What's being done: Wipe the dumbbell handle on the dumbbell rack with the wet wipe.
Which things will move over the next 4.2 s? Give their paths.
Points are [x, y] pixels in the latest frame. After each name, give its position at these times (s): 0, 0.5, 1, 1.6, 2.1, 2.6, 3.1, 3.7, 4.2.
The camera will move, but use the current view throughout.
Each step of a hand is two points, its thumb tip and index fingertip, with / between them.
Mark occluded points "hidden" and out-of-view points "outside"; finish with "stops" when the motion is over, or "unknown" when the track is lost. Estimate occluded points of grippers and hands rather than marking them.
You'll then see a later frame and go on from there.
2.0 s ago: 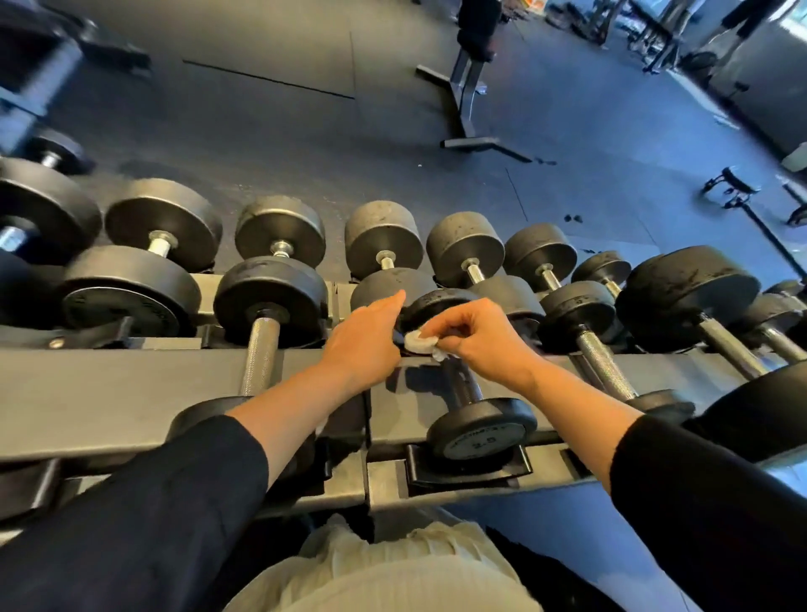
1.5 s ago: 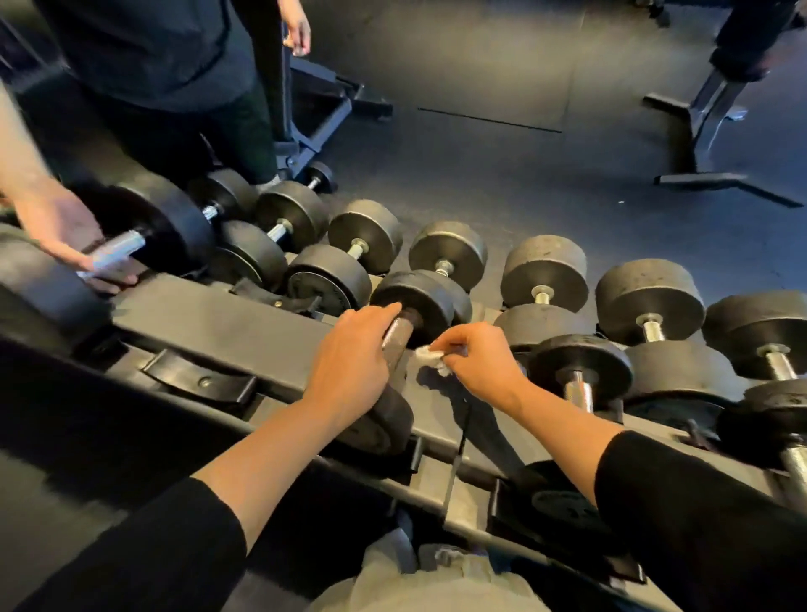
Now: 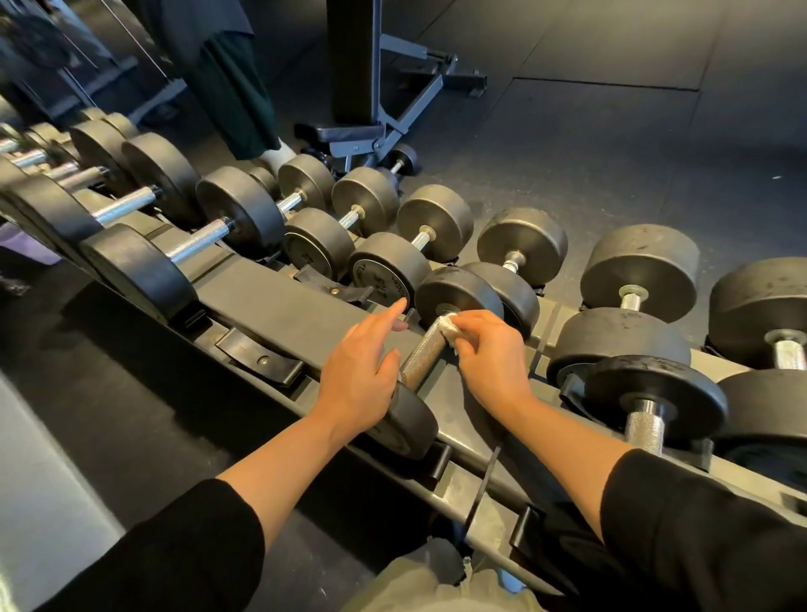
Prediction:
small crumpled white wet wipe: [449, 328] [407, 370] [424, 329] [405, 366] [413, 325] [383, 381] [391, 371] [405, 354] [460, 343]
left hand: [392, 342]/[403, 293] [388, 340]/[396, 290] [384, 342]/[396, 296] [388, 314]/[417, 277] [396, 325]/[423, 283] [397, 321]/[425, 284] [391, 323]/[420, 287] [383, 329]/[413, 285] [392, 328]/[425, 286]
right hand: [460, 335]/[449, 315] [430, 376]/[404, 363] [433, 344]/[421, 329] [420, 370]/[399, 359] [417, 323]/[411, 318] [399, 378]/[381, 379] [407, 369]/[391, 366] [424, 363]/[402, 348] [451, 344]/[456, 331]

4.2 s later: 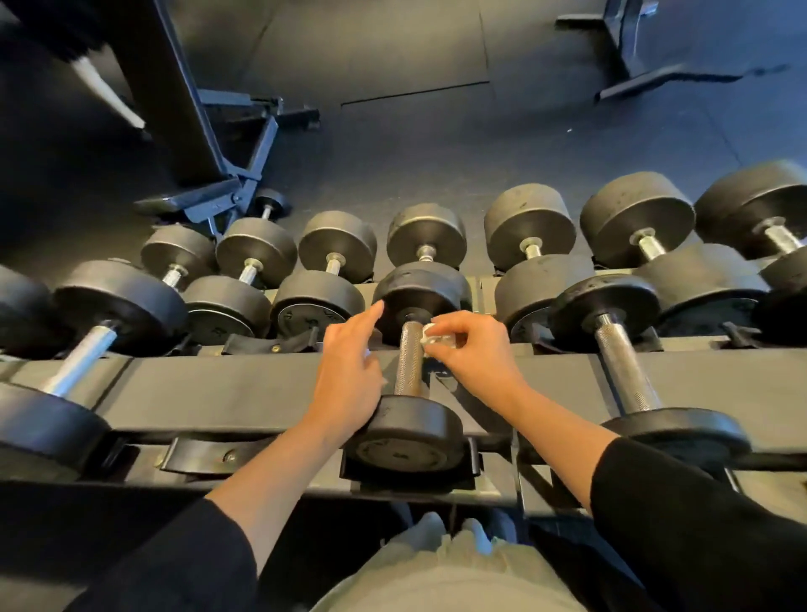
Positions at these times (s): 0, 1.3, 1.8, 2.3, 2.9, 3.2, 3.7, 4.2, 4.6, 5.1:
small crumpled white wet wipe: [435, 337] [249, 326] [88, 348] [106, 335] [62, 389] [91, 328] [64, 390] [60, 343] [24, 367] [40, 330]
left hand: [366, 351]/[382, 296] [206, 343]/[197, 286] outside outside/[18, 320] outside/[30, 323] outside/[29, 322] outside/[22, 319] outside/[10, 305] [19, 329]/[39, 279] [17, 324]/[15, 281]
right hand: [427, 342]/[425, 328] [259, 339]/[247, 320] [94, 350]/[83, 327] [103, 334]/[103, 322] [42, 399]/[36, 388] [91, 329]/[84, 317] [46, 396]/[24, 391] [69, 342]/[55, 338] [22, 368]/[22, 362] [40, 329]/[44, 322]

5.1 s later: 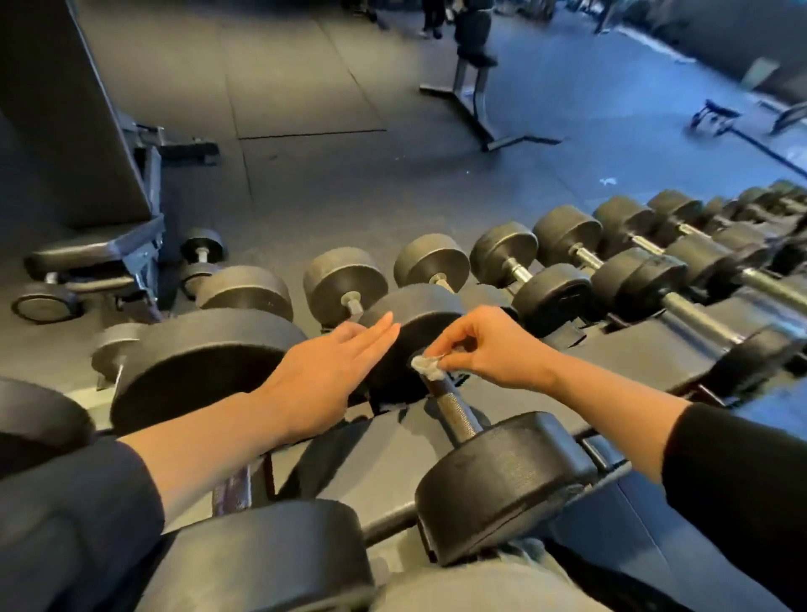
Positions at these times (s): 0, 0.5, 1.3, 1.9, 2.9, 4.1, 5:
small crumpled white wet wipe: [427, 367] [423, 410] [457, 408] [480, 374] [483, 397] [258, 433] [229, 442]
left hand: [348, 378]/[403, 311] [366, 401]/[387, 326] [364, 409]/[387, 330] [403, 377]/[426, 298] [412, 389]/[420, 314] [149, 449]/[172, 369] [151, 454]/[173, 375]
right hand: [435, 363]/[424, 357] [435, 403]/[418, 404] [467, 400]/[459, 399] [479, 381]/[471, 365] [480, 396]/[478, 384] [251, 423]/[248, 425] [228, 425]/[215, 419]

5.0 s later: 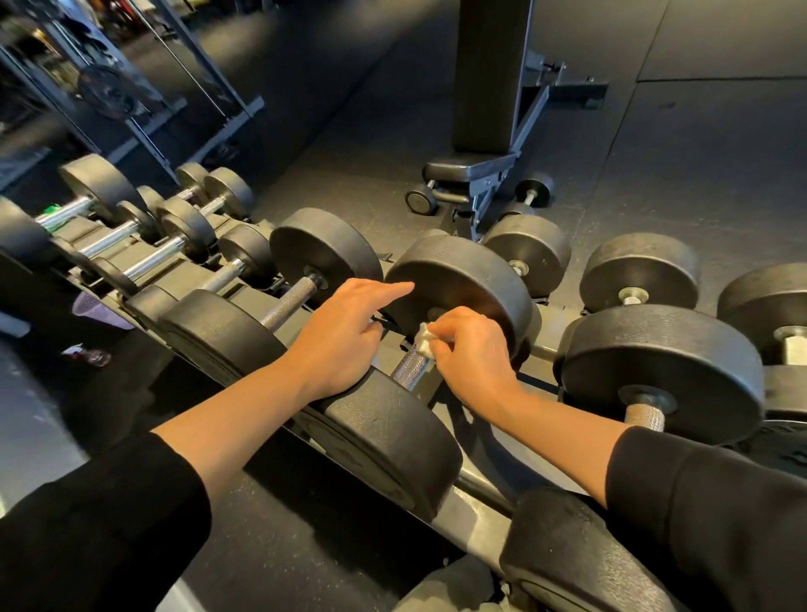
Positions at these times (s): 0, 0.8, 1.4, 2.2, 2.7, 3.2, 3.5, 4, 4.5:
small crumpled white wet wipe: [425, 342] [408, 340] [407, 345] [406, 351] [403, 342] [374, 373] [396, 359] [306, 290] [308, 291]
left hand: [376, 315]/[412, 274] [381, 314]/[412, 266] [369, 297]/[408, 256] [368, 316]/[388, 262] [371, 318]/[391, 266] [371, 315]/[388, 267] [366, 306]/[382, 260] [284, 246]/[301, 206] [240, 263]/[251, 219]
right hand: [429, 330]/[427, 321] [412, 341]/[407, 332] [396, 368]/[381, 362] [417, 344]/[408, 333] [405, 333]/[404, 329] [380, 375]/[366, 367] [398, 356]/[401, 349] [310, 286]/[307, 285] [313, 283]/[309, 280]

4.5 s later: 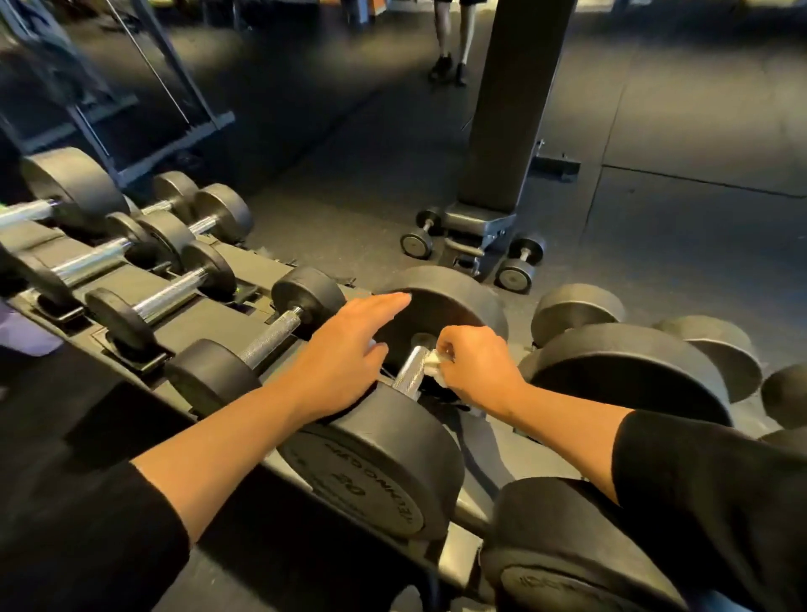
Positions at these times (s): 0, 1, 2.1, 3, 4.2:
small crumpled white wet wipe: [435, 366] [433, 374] [414, 366] [383, 385] [398, 366]
left hand: [382, 334]/[407, 281] [357, 333]/[379, 290] [371, 338]/[393, 285] [352, 334]/[391, 293] [351, 360]/[388, 312]
right hand: [443, 357]/[437, 353] [435, 362]/[439, 362] [417, 359]/[413, 354] [379, 384]/[384, 382] [404, 367]/[399, 355]

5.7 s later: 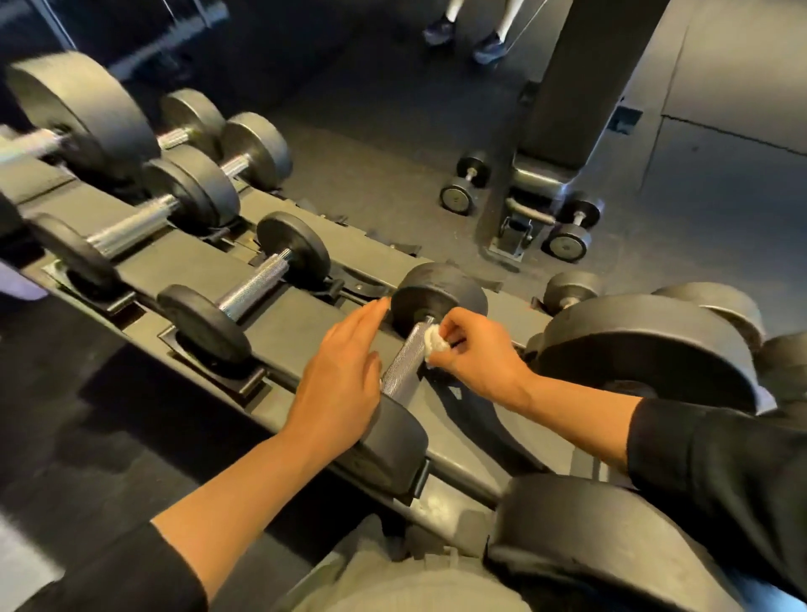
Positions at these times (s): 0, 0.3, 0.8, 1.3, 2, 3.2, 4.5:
small crumpled white wet wipe: [435, 342] [429, 348] [408, 375] [410, 362] [405, 338] hidden hidden
left hand: [375, 348]/[383, 288] [370, 351]/[390, 293] [365, 355]/[388, 299] [368, 353]/[390, 298] [373, 352]/[387, 293] [369, 316]/[410, 262] [360, 323]/[408, 269]
right hand: [429, 350]/[435, 337] [427, 359]/[432, 354] [410, 380]/[417, 377] [414, 368]/[402, 359] [417, 349]/[399, 338] [403, 345]/[397, 338] [428, 382]/[415, 376]

